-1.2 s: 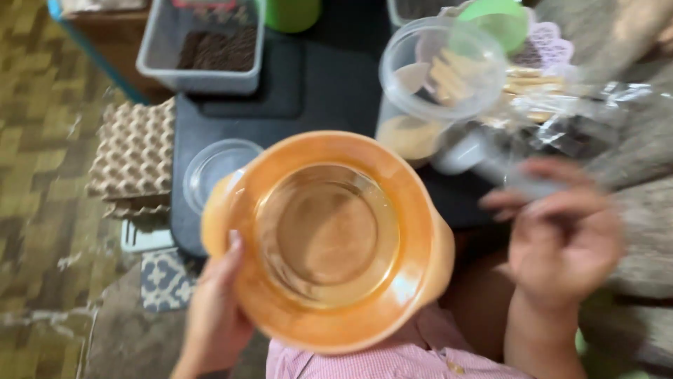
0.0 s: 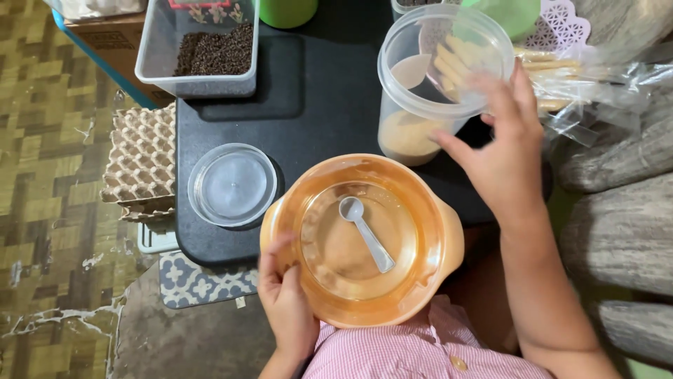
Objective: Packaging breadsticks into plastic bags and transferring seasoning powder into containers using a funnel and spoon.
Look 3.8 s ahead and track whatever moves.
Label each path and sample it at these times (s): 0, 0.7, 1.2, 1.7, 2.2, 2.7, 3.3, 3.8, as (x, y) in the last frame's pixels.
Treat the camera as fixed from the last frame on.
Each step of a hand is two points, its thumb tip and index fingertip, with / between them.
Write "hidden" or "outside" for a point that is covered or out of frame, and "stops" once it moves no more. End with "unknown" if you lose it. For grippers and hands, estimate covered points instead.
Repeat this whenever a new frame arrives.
orange bowl with handles: (361, 240) (412, 165) (414, 159) stops
small translucent measuring spoon: (366, 232) (409, 171) (412, 162) (412, 162) (412, 162) (412, 162) hidden hidden
clear round container of seasoning powder: (434, 84) (275, 38) (285, 82) (285, 82) (285, 82) (285, 82) (286, 72) (310, 44)
clear round plastic lid: (232, 184) (232, 184) (232, 184) (240, 187) (256, 93) (278, 56) (286, 57) (310, 27)
left hand: (300, 270)/(294, 238) (360, 190)/(340, 159) (276, 225)/(254, 206) (224, 220)/(222, 207) (147, 51)/(159, 26) (306, 136)/(187, 32) (315, 120)/(209, 76) (339, 93)/(238, 49)
right hand: (434, 135)/(465, 83) (298, 85)/(328, 56) (307, 108)/(308, 54) (289, 71)/(311, 68) (278, 210)/(259, 43) (291, 114)/outside (273, 128)/outside (275, 82)/outside

